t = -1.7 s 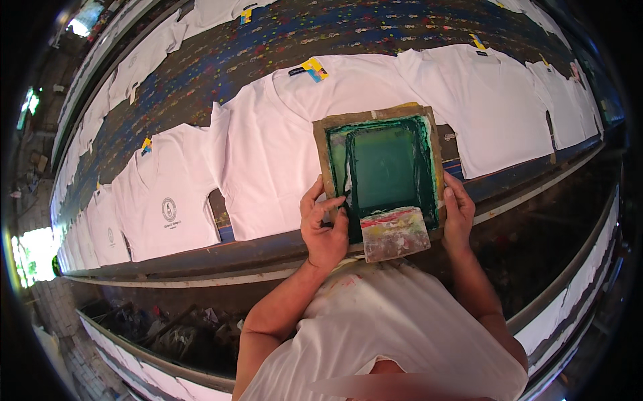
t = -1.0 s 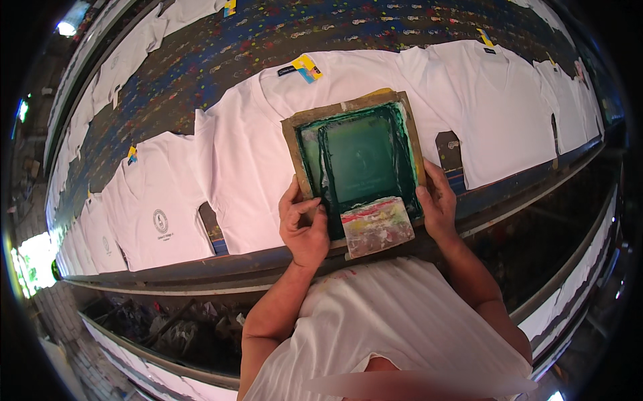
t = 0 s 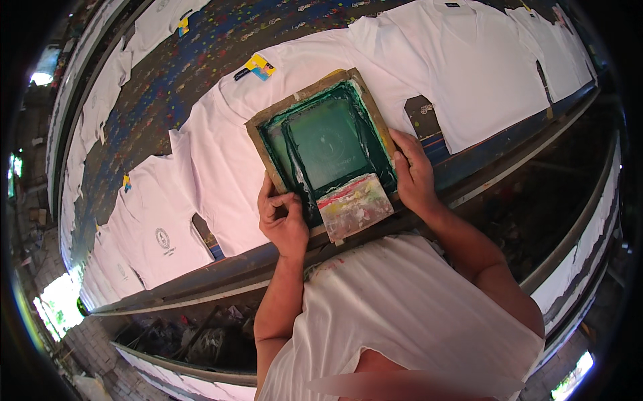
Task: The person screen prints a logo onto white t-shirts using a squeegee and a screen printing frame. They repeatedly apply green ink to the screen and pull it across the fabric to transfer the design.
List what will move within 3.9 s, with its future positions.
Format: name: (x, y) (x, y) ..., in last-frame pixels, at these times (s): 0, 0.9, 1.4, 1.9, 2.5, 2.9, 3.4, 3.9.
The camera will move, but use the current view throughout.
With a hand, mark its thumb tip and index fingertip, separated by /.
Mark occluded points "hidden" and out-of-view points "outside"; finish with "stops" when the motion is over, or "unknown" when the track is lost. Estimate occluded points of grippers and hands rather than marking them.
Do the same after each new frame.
wooden screen printing frame with green ink: (323, 149) (334, 147) (337, 147) (331, 147) (334, 148) (332, 147) (334, 147) (319, 144)
paint-stained squeegee: (355, 208) (349, 192) (307, 112) (344, 194) (316, 140) (342, 181) (316, 139) (342, 201)
left hand: (295, 197)/(293, 193) (277, 159)/(275, 106) (274, 161)/(275, 106) (269, 164)/(270, 109) (271, 162)/(271, 108) (270, 164)/(271, 108) (271, 161)/(271, 107) (260, 163)/(256, 111)
right hand: (398, 153)/(391, 131) (376, 182)/(355, 178) (332, 107)/(310, 103) (365, 197)/(346, 191) (346, 132)/(321, 131) (370, 166)/(346, 167) (348, 132)/(322, 131) (358, 209)/(345, 201)

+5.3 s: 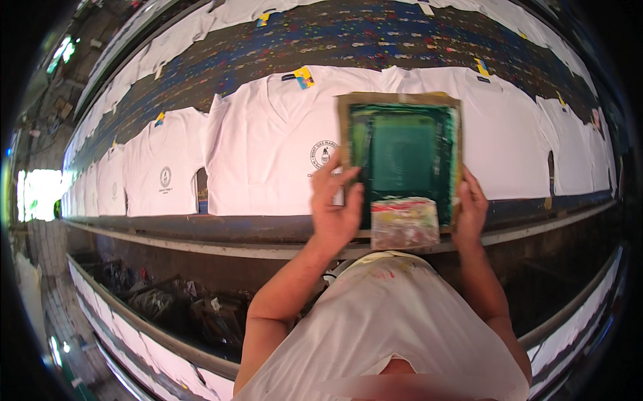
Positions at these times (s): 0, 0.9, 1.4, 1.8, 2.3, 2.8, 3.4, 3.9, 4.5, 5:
wooden screen printing frame with green ink: (400, 163) (546, 191) (507, 162) (504, 158) (506, 156) (501, 155) (504, 156) (507, 159) (501, 158) (501, 157)
paint-stained squeegee: (405, 225) (538, 230) (515, 206) (515, 201) (516, 199) (518, 196) (515, 179) (514, 140) (510, 164) (512, 168)
left hand: (354, 186)/(355, 170) (527, 197)/(537, 188) (486, 183)/(493, 175) (485, 180)/(490, 172) (483, 178)/(488, 173) (480, 173)/(483, 162) (473, 143)/(488, 109) (474, 145)/(488, 109) (470, 144)/(484, 111) (469, 144)/(483, 110)
right hand: (463, 181)/(459, 166) (560, 217)/(559, 209) (532, 186)/(533, 172) (533, 182)/(533, 168) (533, 180)/(534, 166) (535, 184)/(539, 169) (531, 186)/(523, 177) (531, 146)/(522, 136) (524, 170)/(516, 160) (529, 169)/(521, 163)

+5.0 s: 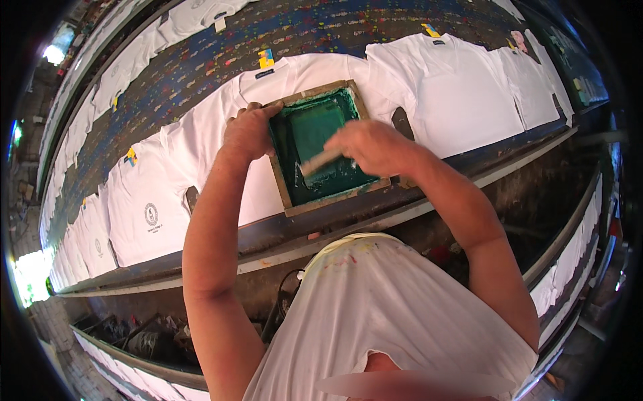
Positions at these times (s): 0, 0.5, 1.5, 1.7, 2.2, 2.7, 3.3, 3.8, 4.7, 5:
wooden screen printing frame with green ink: (325, 146) (320, 144) (320, 151) (320, 148) (320, 144) (380, 126) (491, 123) (478, 106) stops
paint-stained squeegee: (323, 160) (330, 186) (331, 191) (332, 193) (339, 200) (394, 190) (503, 163) (492, 147) stops
left hand: (267, 153)/(280, 106) (265, 152)/(277, 106) (267, 161)/(263, 119) (275, 169)/(263, 149) (280, 186)/(284, 173) (333, 162)/(330, 152) (476, 142)/(480, 131) (465, 128)/(467, 121) (463, 127)/(465, 124) (461, 126)/(459, 116)
right hand: (351, 152)/(334, 149) (351, 183)/(330, 180) (353, 195)/(332, 188) (352, 206)/(337, 195) (378, 159)/(377, 139) (433, 144)/(428, 126) (518, 138)/(514, 128) (506, 125)/(502, 112) stops

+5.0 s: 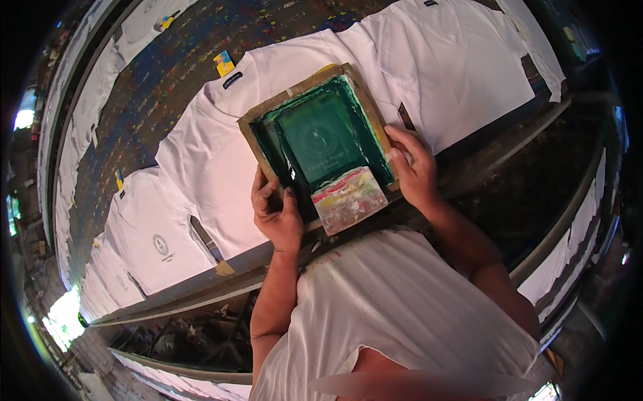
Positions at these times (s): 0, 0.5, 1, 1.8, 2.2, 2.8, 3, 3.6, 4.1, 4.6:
wooden screen printing frame with green ink: (318, 141) (319, 147) (331, 145) (319, 140) (325, 142) (318, 142) (314, 147) (293, 138) (296, 131) (317, 146)
paint-stained squeegee: (350, 200) (338, 191) (315, 144) (338, 198) (297, 121) (317, 165) (282, 119) (320, 198) (339, 202) (339, 202)
left hand: (289, 189)/(279, 180) (261, 159)/(259, 108) (263, 147)/(267, 109) (261, 152)/(262, 112) (261, 152)/(262, 109) (255, 151)/(257, 110) (252, 153)/(253, 112) (250, 157)/(245, 111) (263, 165)/(250, 149) (273, 190)/(275, 181)
right hand: (388, 152)/(384, 129) (366, 202)/(346, 190) (344, 133)/(321, 130) (360, 202)/(340, 196) (327, 110)/(304, 108) (349, 150)/(326, 149) (311, 111)/(297, 108) (340, 208)/(334, 198) (349, 198)/(340, 175) (367, 153)/(374, 123)

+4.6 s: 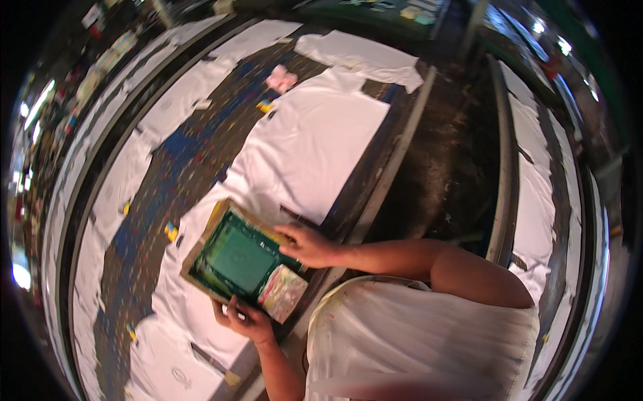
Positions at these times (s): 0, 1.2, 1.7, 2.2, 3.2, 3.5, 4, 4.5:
wooden screen printing frame with green ink: (246, 263) (364, 124) (344, 129) (341, 130) (341, 131) (341, 130) (354, 117) (369, 99)
paint-stained squeegee: (282, 293) (399, 143) (381, 146) (380, 147) (378, 149) (378, 149) (389, 137) (398, 126)
left hand: (236, 305)/(233, 297) (363, 154)/(358, 142) (346, 161)/(342, 152) (344, 160)/(342, 155) (343, 163)/(339, 158) (344, 165)/(340, 158) (355, 148)/(352, 139) (266, 126)/(258, 122)
right hand: (279, 250)/(275, 228) (397, 106)/(386, 106) (378, 117)/(369, 109) (379, 115)/(369, 111) (377, 114)/(367, 111) (376, 113)/(367, 110) (387, 102)/(377, 100) (409, 89)/(399, 90)

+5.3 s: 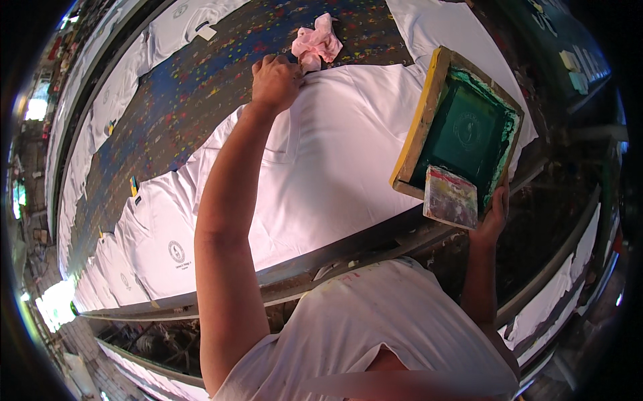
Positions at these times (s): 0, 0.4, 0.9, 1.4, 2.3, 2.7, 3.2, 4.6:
wooden screen printing frame with green ink: (460, 133) (457, 127) (456, 110) (475, 126) (362, 182) (374, 161) (184, 94) (177, 97)
paint-stained squeegee: (450, 197) (450, 193) (454, 179) (468, 197) (382, 246) (389, 231) (208, 102) (186, 103)
white V-neck t-shirt: (321, 165) (317, 162) (305, 176) (305, 176) (305, 176) (305, 176) (305, 176) (301, 182)
left hand: (300, 79)/(298, 71) (311, 78)/(311, 62) (285, 214)/(249, 183) (377, 194)/(354, 150) (329, 226)/(316, 208) (331, 205)/(320, 186) (166, 129)/(154, 126) (214, 159)/(215, 144)
right hand: (499, 189)/(501, 170) (505, 179)/(498, 161) (505, 165)/(499, 145) (522, 186)/(514, 158) (431, 188)/(426, 168) (452, 176)/(442, 154) (435, 174)/(427, 160) (412, 194)/(418, 186)

